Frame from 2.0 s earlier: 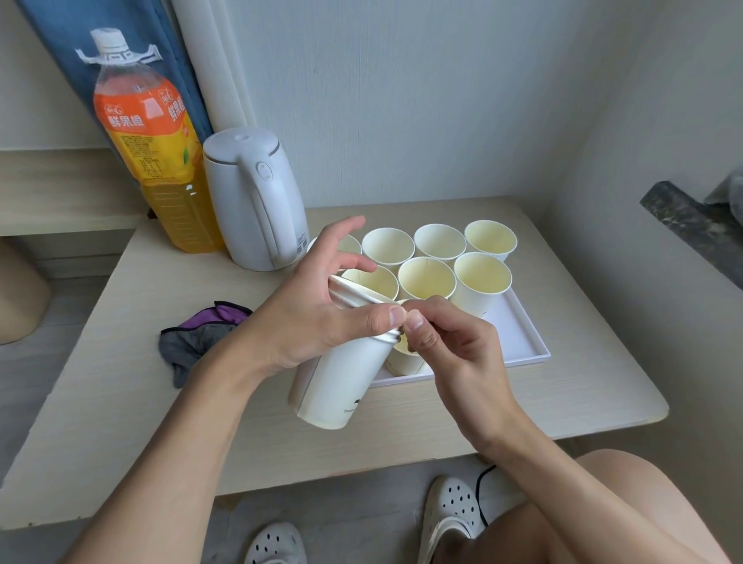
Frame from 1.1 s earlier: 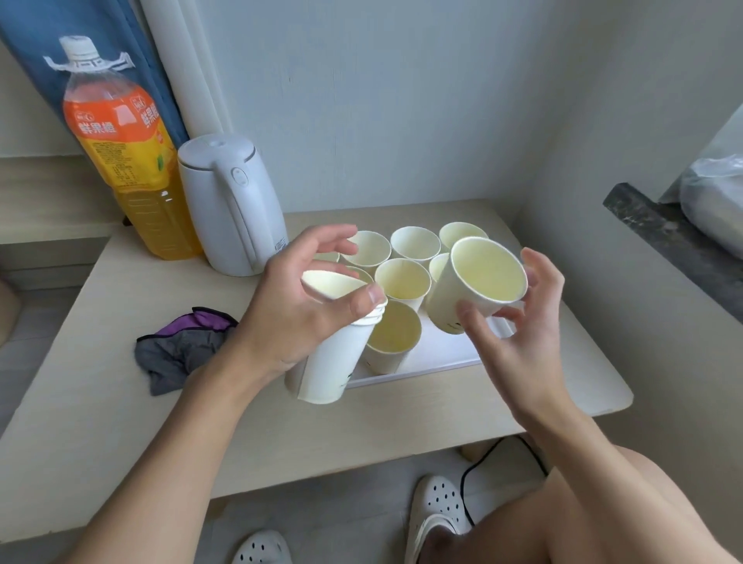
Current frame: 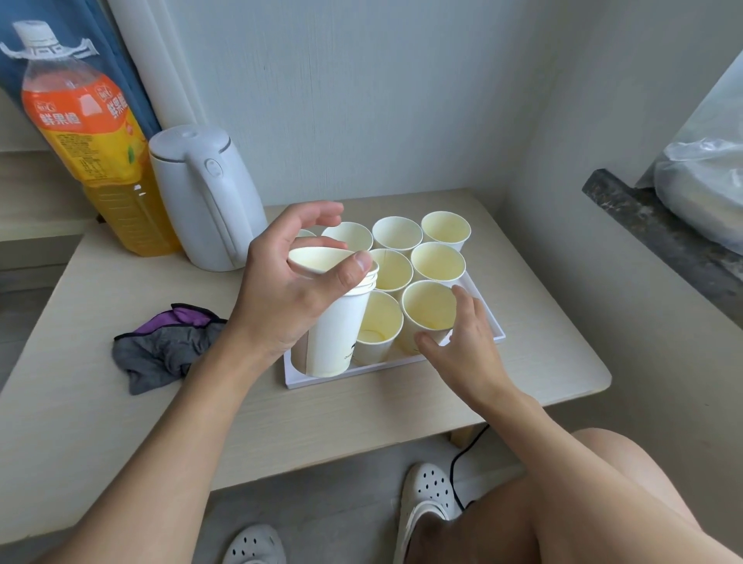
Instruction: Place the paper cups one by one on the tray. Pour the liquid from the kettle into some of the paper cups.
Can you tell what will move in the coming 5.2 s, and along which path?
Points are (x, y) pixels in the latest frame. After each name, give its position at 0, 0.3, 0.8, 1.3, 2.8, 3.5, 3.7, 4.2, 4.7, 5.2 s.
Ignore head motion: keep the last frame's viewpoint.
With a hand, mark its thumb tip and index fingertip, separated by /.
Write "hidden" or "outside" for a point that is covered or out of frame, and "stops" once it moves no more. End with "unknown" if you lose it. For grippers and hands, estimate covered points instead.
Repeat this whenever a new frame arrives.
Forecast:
stack of white paper cups: (333, 314) (335, 315) (337, 314) (303, 284) (315, 186) stops
white electric kettle: (208, 199) (208, 199) (208, 199) (208, 199) (208, 199) (208, 199) (208, 199) (208, 199) (205, 203) (217, 242)
white rectangular tray: (388, 320) (388, 320) (388, 320) (388, 320) (388, 320) (389, 299) (389, 284) (381, 279) stops
left hand: (366, 255)/(345, 212) (371, 258)/(350, 215) (369, 253)/(348, 214) (311, 204)/(284, 170) (253, 261)/(258, 259) (282, 276)/(286, 292) (283, 266)/(292, 273) (250, 228)/(217, 202) (234, 213)/(223, 203) (173, 227)/(146, 221)
right hand: (421, 333)/(451, 282) (421, 332)/(451, 282) (415, 340)/(454, 280) (284, 266)/(295, 237) (393, 141)/(397, 148) (476, 292)/(488, 273) (473, 280)/(486, 262) (375, 196)/(365, 176) (218, 194)/(227, 179) (173, 187)/(166, 173)

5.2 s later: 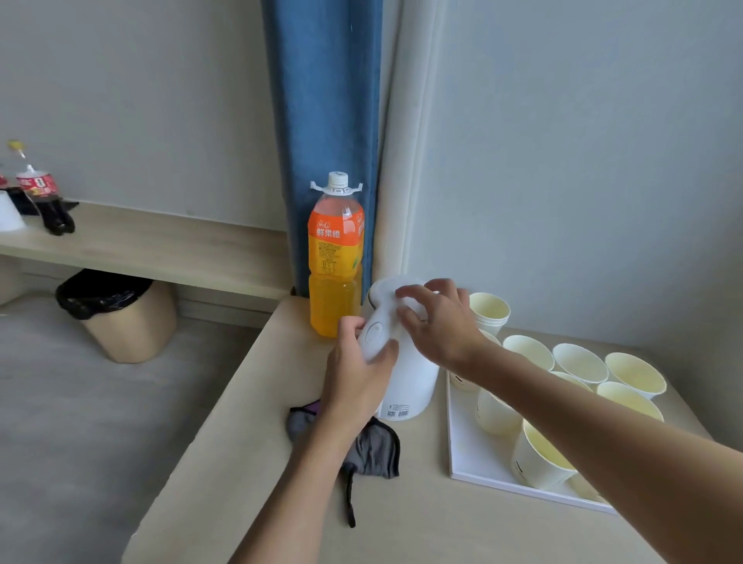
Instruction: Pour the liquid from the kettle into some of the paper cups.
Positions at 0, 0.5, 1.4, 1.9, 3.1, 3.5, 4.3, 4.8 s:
white electric kettle: (401, 349) (401, 351) (377, 347) (376, 346) (375, 345) (380, 342) (418, 341) (560, 299)
left hand: (392, 338)/(372, 327) (393, 333)/(368, 300) (309, 289)/(297, 260) (378, 230)/(324, 211) (386, 285)/(379, 271) (327, 282)/(338, 315) (366, 333)/(370, 314) (550, 314)/(503, 294)
right hand: (403, 305)/(395, 290) (405, 298)/(396, 289) (395, 303)/(419, 278) (377, 330)/(416, 254) (373, 343)/(412, 331) (360, 348)/(364, 354) (417, 316)/(419, 331) (634, 250)/(651, 243)

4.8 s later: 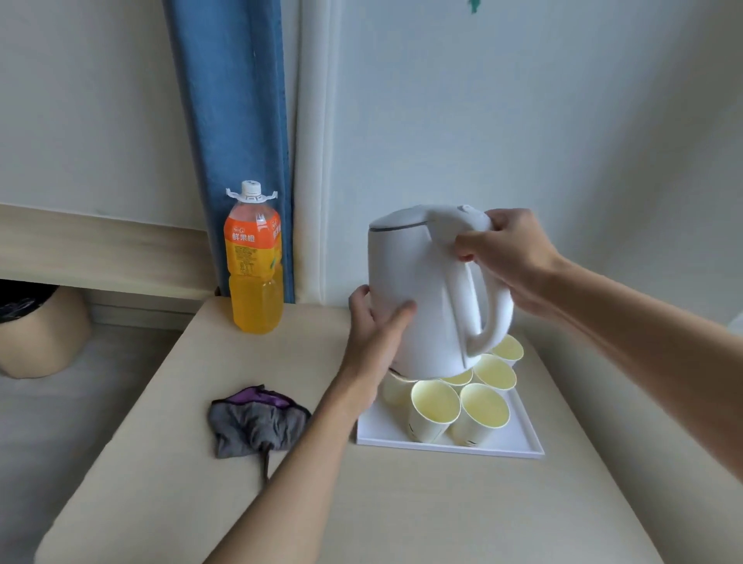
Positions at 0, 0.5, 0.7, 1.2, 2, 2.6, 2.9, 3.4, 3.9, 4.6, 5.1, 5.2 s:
white electric kettle: (430, 291) (478, 311) (474, 310) (467, 312) (470, 317) (471, 317) (474, 317) stops
left hand: (414, 303)/(385, 289) (468, 345)/(435, 314) (467, 345)/(436, 316) (460, 345)/(432, 322) (467, 350)/(442, 332) (468, 351)/(445, 337) (470, 351)/(447, 338) (475, 352)/(450, 337) stops
right hand: (458, 254)/(466, 250) (494, 264)/(493, 263) (486, 263)/(489, 262) (461, 258)/(474, 260) (452, 261)/(468, 264) (448, 260)/(463, 258) (450, 261)/(465, 260) (452, 260)/(468, 260) (449, 257)/(466, 257) (448, 250)/(461, 242) stops

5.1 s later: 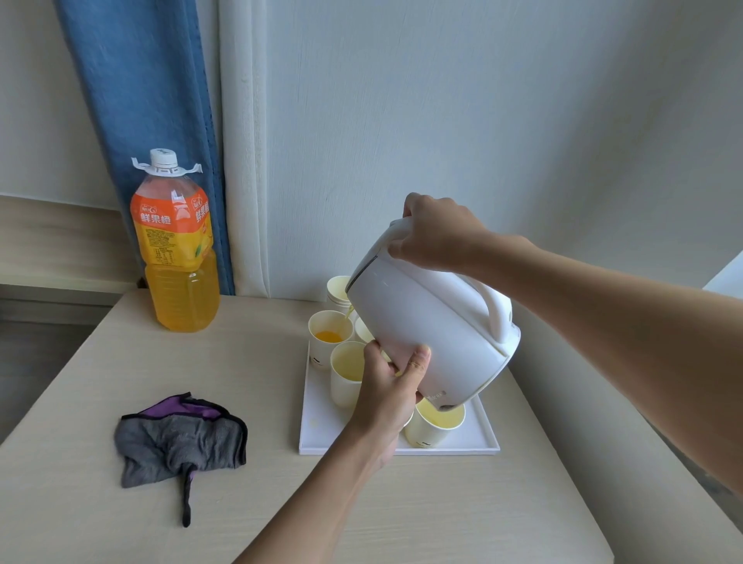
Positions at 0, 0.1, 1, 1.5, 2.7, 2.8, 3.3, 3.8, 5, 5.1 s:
white electric kettle: (431, 313) (431, 313) (428, 311) (427, 310) (427, 311) (427, 311) (428, 311) (431, 312) (460, 324) (462, 325)
left hand: (427, 351)/(406, 339) (427, 350)/(405, 338) (425, 350)/(403, 339) (424, 349)/(402, 339) (424, 348)/(403, 338) (424, 349)/(403, 337) (425, 348)/(404, 339) (422, 347)/(398, 329) (456, 348)/(435, 348) (454, 352)/(436, 349)
right hand: (394, 236)/(408, 226) (394, 236)/(407, 226) (388, 234)/(400, 222) (386, 232)/(396, 222) (384, 237)/(396, 222) (385, 237)/(397, 222) (386, 235)/(398, 223) (408, 239)/(423, 226) (419, 245)/(428, 240) (421, 246)/(430, 240)

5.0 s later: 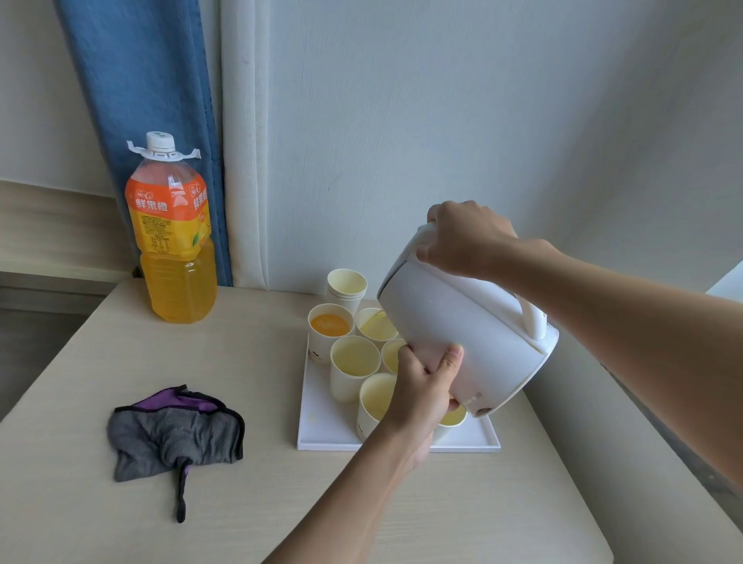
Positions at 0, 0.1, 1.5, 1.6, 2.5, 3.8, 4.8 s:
left hand: (460, 344)/(437, 343) (458, 348)/(439, 345) (464, 348)/(448, 351) (466, 344)/(448, 351) (464, 347)/(452, 349) (457, 335)/(451, 339) (474, 341)/(444, 341)
right hand: (425, 237)/(434, 233) (427, 238)/(435, 233) (424, 239)/(431, 231) (424, 238)/(431, 230) (417, 238)/(421, 229) (406, 231)/(415, 235) (439, 233)/(441, 227)

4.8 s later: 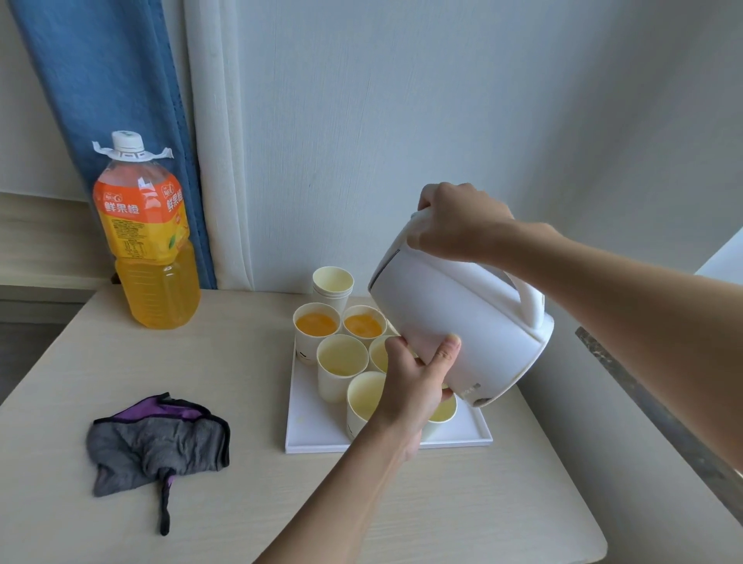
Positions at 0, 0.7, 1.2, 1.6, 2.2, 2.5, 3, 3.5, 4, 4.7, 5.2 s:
white electric kettle: (457, 309) (479, 308) (488, 318) (483, 316) (475, 312) (472, 310) (471, 309) (469, 305) (468, 305) (496, 302) (317, 274)
left hand: (460, 336)/(431, 336) (473, 334)/(447, 335) (483, 339)/(472, 343) (481, 336)/(476, 343) (480, 334)/(480, 340) (479, 332)/(483, 340) (479, 330)/(491, 339) (478, 331)/(491, 336) (478, 330)/(492, 335) (475, 333)/(458, 331) (248, 281)/(259, 273)
right hand: (420, 226)/(422, 220) (443, 227)/(447, 214) (443, 244)/(448, 234) (436, 242)/(443, 235) (433, 241)/(441, 238) (431, 238)/(437, 238) (427, 235)/(427, 239) (427, 238)/(414, 244) (425, 238)/(413, 243) (468, 213)/(475, 205) (348, 188)/(371, 166)

